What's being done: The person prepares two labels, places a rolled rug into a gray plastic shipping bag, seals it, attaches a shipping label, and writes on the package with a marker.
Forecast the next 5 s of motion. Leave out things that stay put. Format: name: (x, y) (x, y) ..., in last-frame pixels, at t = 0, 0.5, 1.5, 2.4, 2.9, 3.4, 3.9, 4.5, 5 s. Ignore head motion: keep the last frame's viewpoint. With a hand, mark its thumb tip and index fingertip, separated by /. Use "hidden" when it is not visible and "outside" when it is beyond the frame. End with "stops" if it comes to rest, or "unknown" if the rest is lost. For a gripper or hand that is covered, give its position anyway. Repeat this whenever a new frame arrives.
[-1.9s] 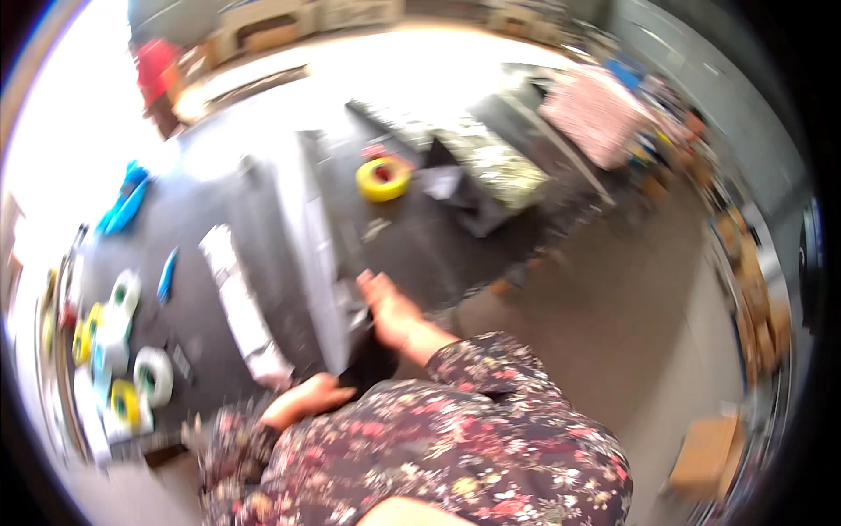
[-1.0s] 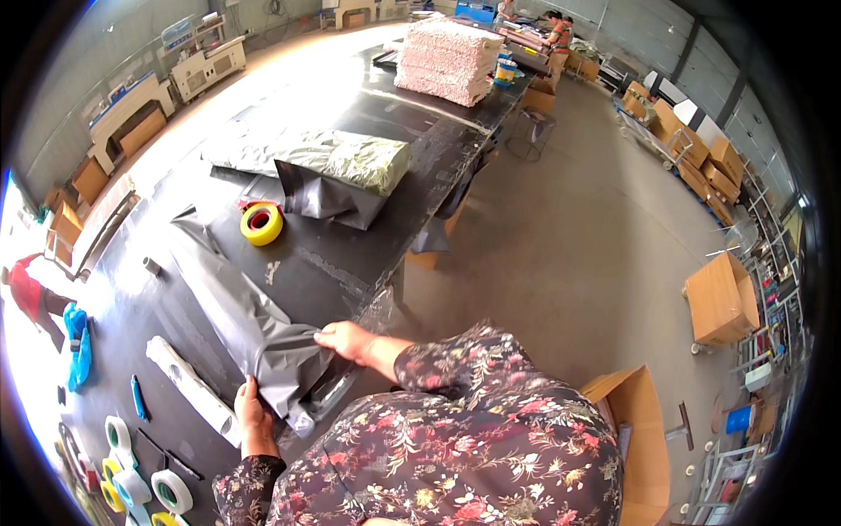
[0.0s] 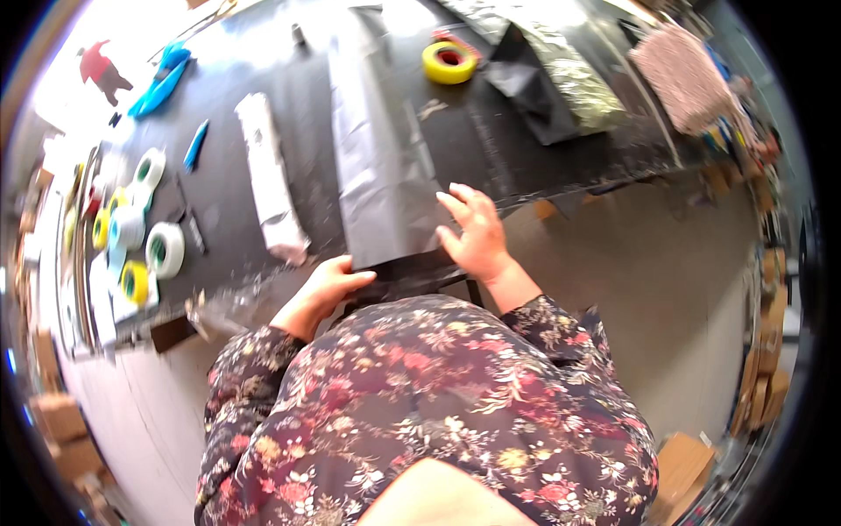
gray plastic shipping bag package: (374, 151) (333, 177) (336, 177) (365, 129) (351, 108) (352, 106) (337, 98) (310, 128) (326, 156)
left hand: (374, 274)/(376, 270) (375, 296)/(378, 285) (360, 301)/(363, 292) (351, 245)/(378, 228) (353, 220)/(356, 216) (351, 179)/(352, 195) (393, 171)/(373, 150) (365, 217)/(326, 197) (309, 211)/(257, 186)
right hand: (446, 225)/(445, 192) (375, 275)/(363, 262) (441, 315)/(446, 308) (434, 236)/(410, 232) (431, 194)/(427, 201) (412, 165)/(421, 176) (393, 151)/(397, 148) (378, 194)/(381, 193) (408, 140)/(354, 128)

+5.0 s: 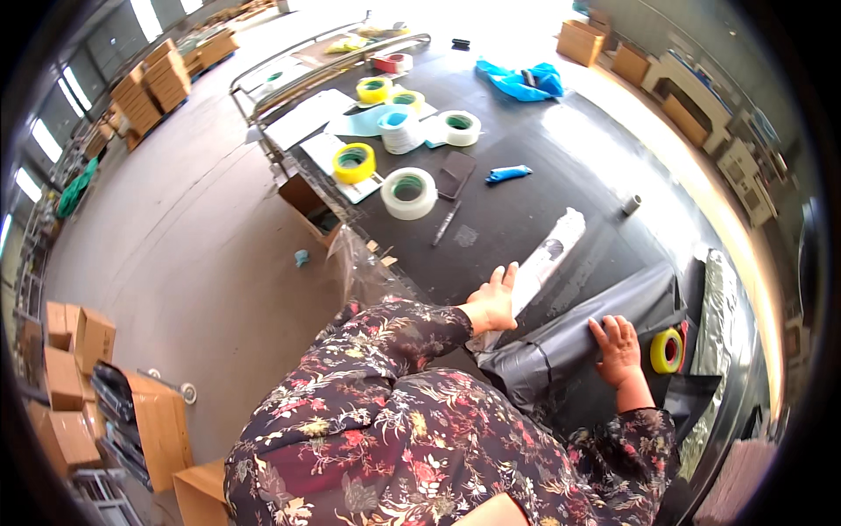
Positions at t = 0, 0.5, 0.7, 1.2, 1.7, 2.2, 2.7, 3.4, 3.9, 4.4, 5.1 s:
gray plastic shipping bag package: (578, 335) (572, 323) (553, 314) (472, 257) (452, 244) (444, 250) (328, 91) stops
white plastic-wrapped roll: (536, 270) (559, 226) (562, 222) (549, 225) stops
left hand: (514, 327)/(509, 263) (513, 252)/(544, 210) (535, 257)/(542, 217) (426, 302)/(465, 264) (419, 295)/(447, 262) (310, 199)/(306, 188) (317, 179)/(310, 164) (324, 187)/(317, 174) (329, 181)/(320, 166) (331, 181)/(324, 167) (319, 163)/(323, 167)
right hand: (598, 364)/(593, 321) (584, 350)/(575, 307) (563, 356)/(561, 302) (512, 338)/(527, 284) (490, 346)/(512, 280) (485, 289)/(514, 261) (353, 198)/(360, 175) (342, 164)/(350, 161) (343, 167)/(345, 167) stops

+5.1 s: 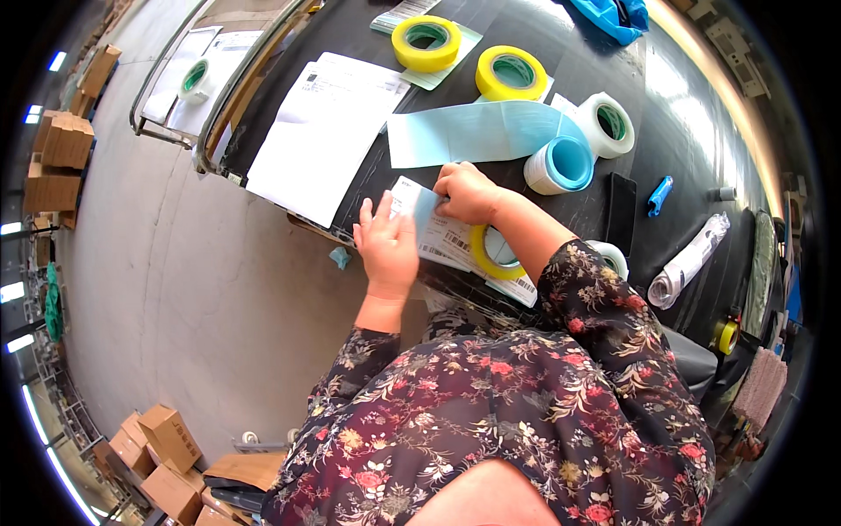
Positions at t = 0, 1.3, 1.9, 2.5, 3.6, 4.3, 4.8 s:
gray plastic shipping bag package: (691, 360) (691, 360) (691, 360) (691, 360) (691, 360) (683, 384) (694, 400)
white shipping label: (402, 201) (717, 338) (691, 369) (672, 356) (669, 361) (659, 367) (658, 363)
left hand: (411, 218)/(409, 214) (687, 361)/(708, 329) (662, 363)/(661, 324) (651, 347)/(652, 310) (643, 351)/(657, 316) (628, 375)/(644, 345) (631, 370)/(647, 332)
right hand: (440, 213)/(434, 201) (706, 317)/(706, 312) (689, 355)/(688, 348) (671, 340)/(673, 334) (664, 347)/(675, 336) (639, 378)/(661, 351) (643, 372)/(664, 343)

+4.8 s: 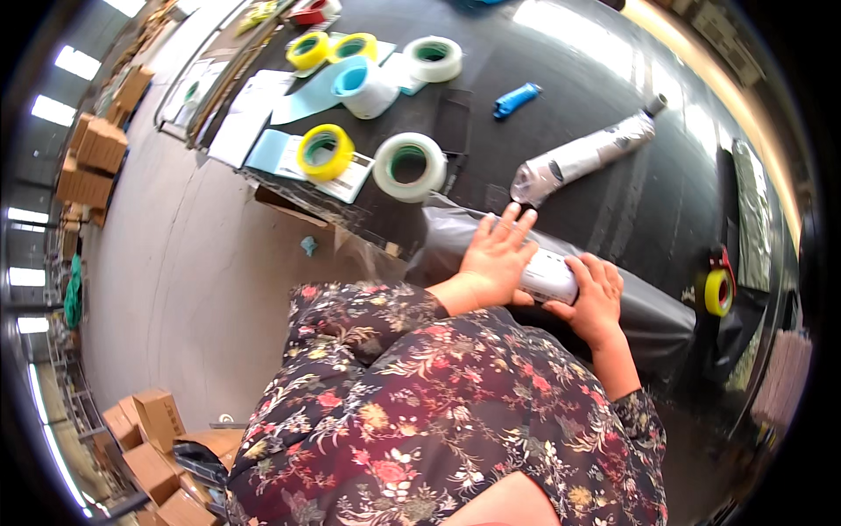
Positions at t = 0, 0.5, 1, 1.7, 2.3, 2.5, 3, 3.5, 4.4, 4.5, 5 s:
gray plastic shipping bag package: (565, 283) (561, 279) (561, 286) (564, 288) (573, 279) (589, 293) (592, 295) (589, 299) (587, 272) stops
white shipping label: (548, 275) (557, 273) (551, 277) (552, 282) (564, 254) (566, 240) stops
black marker: hidden hidden hidden hidden (408, 202) (515, 228) (580, 312) (637, 308) (556, 294) (551, 290) (566, 288)
black marker cap: hidden hidden hidden hidden hidden hidden hidden (501, 267) (516, 224) stops
left hand: (525, 300)/(535, 246) (451, 250)/(449, 233) (423, 233)/(415, 218) (422, 221)/(423, 213) (387, 241)/(388, 234) (470, 261)/(468, 249) (524, 303)/(534, 278) (504, 278)/(495, 259) (509, 257)/(515, 217) stops
right hand: (552, 308)/(572, 263) (544, 298)/(574, 248) (536, 310)/(590, 264) (547, 314)/(586, 280) (580, 273)/(607, 249) (548, 273)/(569, 247) (567, 311)/(556, 300) (629, 297)/(637, 282) (542, 283)/(547, 275) (541, 281)/(546, 274) (554, 279)/(559, 274)

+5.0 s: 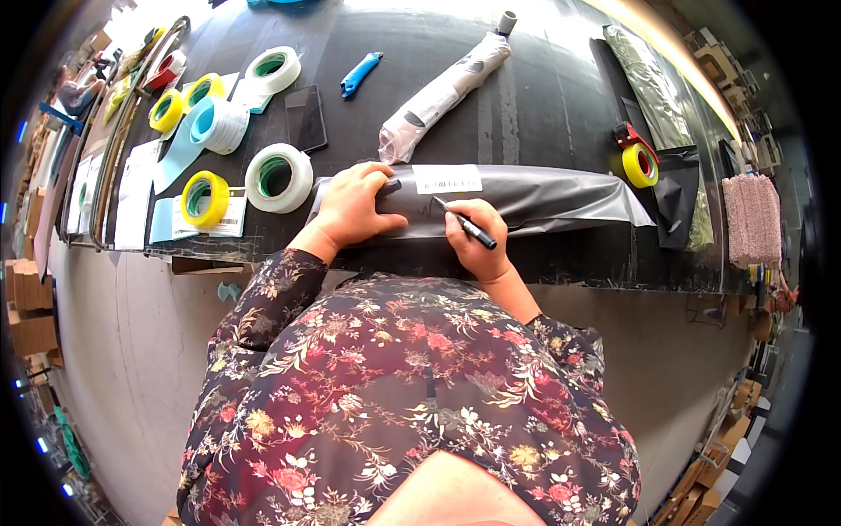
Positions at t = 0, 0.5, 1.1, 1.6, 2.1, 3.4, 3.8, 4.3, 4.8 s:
black marker: (467, 224) (482, 228) (486, 232) (496, 231) (494, 235) (496, 245) (501, 234) (508, 236) (513, 239)
right hand: (451, 221)/(454, 214) (467, 223)/(471, 212) (468, 224)/(472, 216) (477, 221)/(480, 213) (478, 224)/(480, 219) (480, 231)/(481, 227) (489, 222)/(494, 215) (492, 225)/(497, 218) (496, 229)/(499, 226)

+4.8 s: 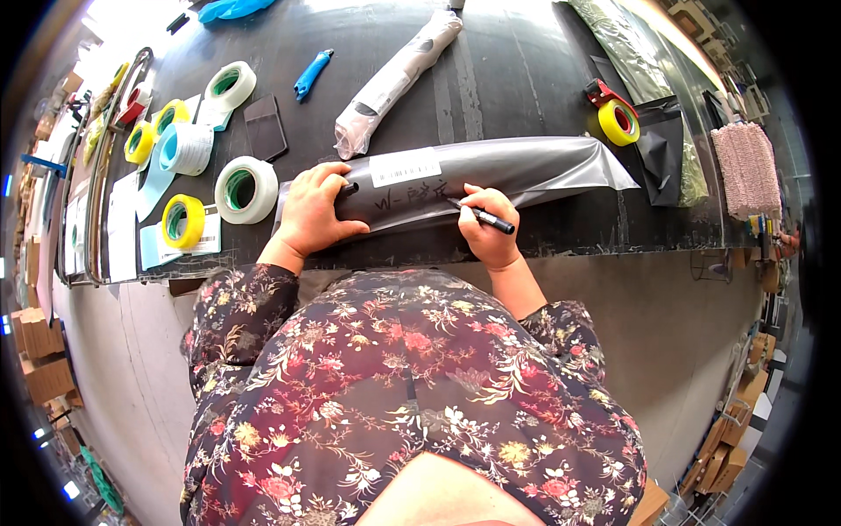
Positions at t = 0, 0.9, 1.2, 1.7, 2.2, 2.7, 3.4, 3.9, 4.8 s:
black marker: (482, 216) (504, 212) (492, 208) (500, 204) (494, 205) (499, 206) (508, 198) (509, 194) (515, 201)
black marker cap: (348, 189) (354, 212) (347, 189) stops
left hand: (358, 225)/(344, 187) (361, 237)/(347, 205) (356, 224)/(341, 189) stops
right hand: (464, 208)/(465, 204) (483, 205)/(486, 200) (473, 200)/(476, 194) (480, 193)/(484, 188) (476, 195)/(481, 188) (479, 195)/(482, 193) (491, 188)/(492, 185) (493, 183)/(498, 178) (496, 190)/(502, 187)

